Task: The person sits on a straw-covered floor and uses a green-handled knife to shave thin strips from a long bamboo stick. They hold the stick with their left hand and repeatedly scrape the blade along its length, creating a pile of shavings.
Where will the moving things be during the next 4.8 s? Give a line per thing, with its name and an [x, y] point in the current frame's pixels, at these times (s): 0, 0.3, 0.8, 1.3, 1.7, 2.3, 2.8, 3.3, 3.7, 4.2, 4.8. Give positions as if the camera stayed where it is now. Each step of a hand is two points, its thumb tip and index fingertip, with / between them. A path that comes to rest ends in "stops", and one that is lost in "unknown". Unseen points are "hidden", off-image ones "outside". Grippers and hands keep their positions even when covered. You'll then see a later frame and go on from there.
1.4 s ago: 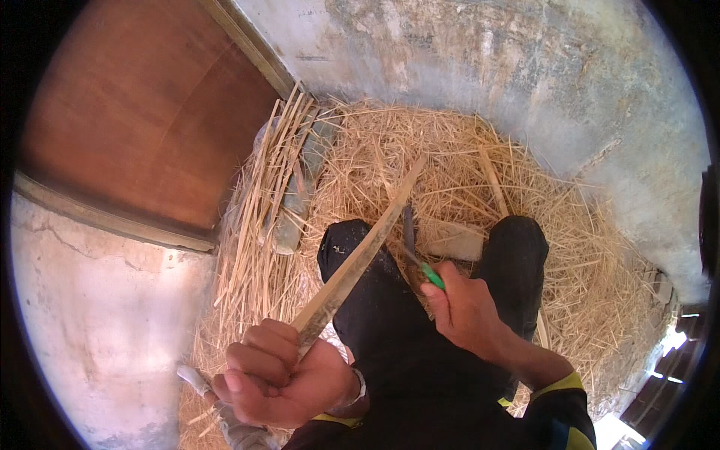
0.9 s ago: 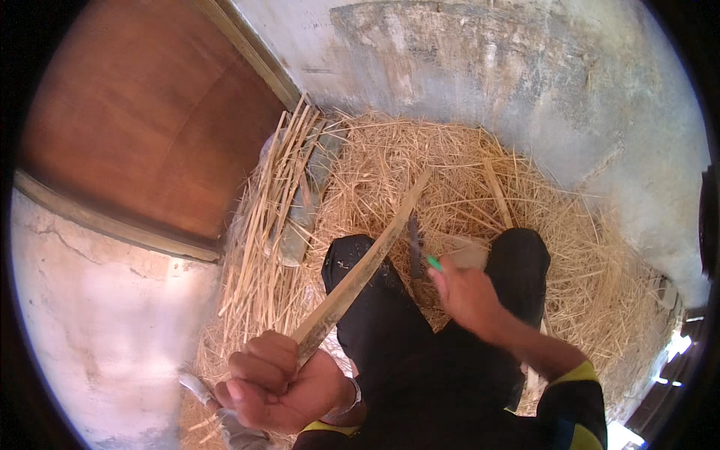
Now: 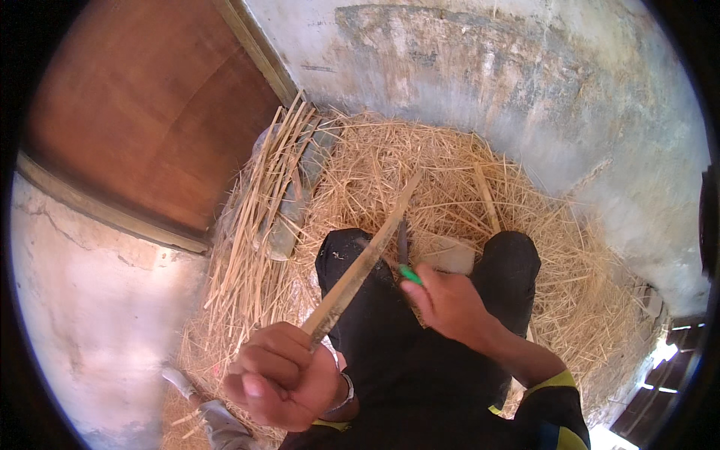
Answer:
long bamboo stick: [367, 261] [368, 257] [381, 253] [375, 254] [373, 254] [379, 249] [375, 246] [373, 247] [370, 247] [371, 243] [366, 235]
green-handled knife: [401, 269] [377, 264] [404, 244] [390, 263] [399, 253] [401, 247] [399, 243] [368, 271] [404, 237] [404, 246] [407, 227]
left hand: [239, 382]/[271, 386] [270, 395]/[289, 388] [333, 423]/[303, 409] [319, 412]/[301, 405] [316, 420]/[301, 407] [309, 428]/[300, 409] [297, 420]/[288, 401] [301, 419]/[283, 399] [323, 409]/[272, 400] [297, 398]/[288, 398] [310, 394]/[274, 387]
right hand: [406, 288]/[419, 282] [395, 272]/[410, 266] [404, 267]/[419, 261] [394, 283]/[410, 279] [401, 272]/[414, 264] [398, 277]/[412, 270] [397, 263]/[412, 257] [381, 287]/[394, 274] [402, 268]/[418, 262] [410, 263]/[425, 258] [405, 257]/[415, 251]

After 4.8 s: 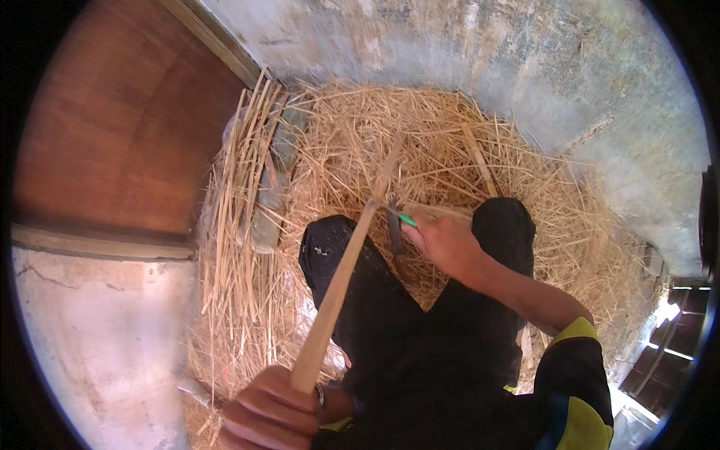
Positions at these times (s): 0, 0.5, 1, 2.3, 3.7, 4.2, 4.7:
long bamboo stick: [352, 250] [337, 269] [345, 280] [351, 281] [348, 264] [335, 264] [335, 271]
green-handled knife: [399, 215] [379, 232] [377, 244] [381, 228] [387, 219] [355, 239] [344, 254]
left hand: [316, 446]/[279, 434] [273, 436]/[251, 425] outside/[268, 441] [244, 425]/[258, 424] [224, 413]/[246, 418] [205, 407]/[229, 416] [194, 395]/[231, 411]
right hand: [400, 250]/[411, 241] [383, 248]/[398, 240] [389, 257]/[399, 244] [395, 237]/[406, 231] [387, 241]/[399, 231] [366, 257]/[378, 244] [357, 271]/[375, 262]

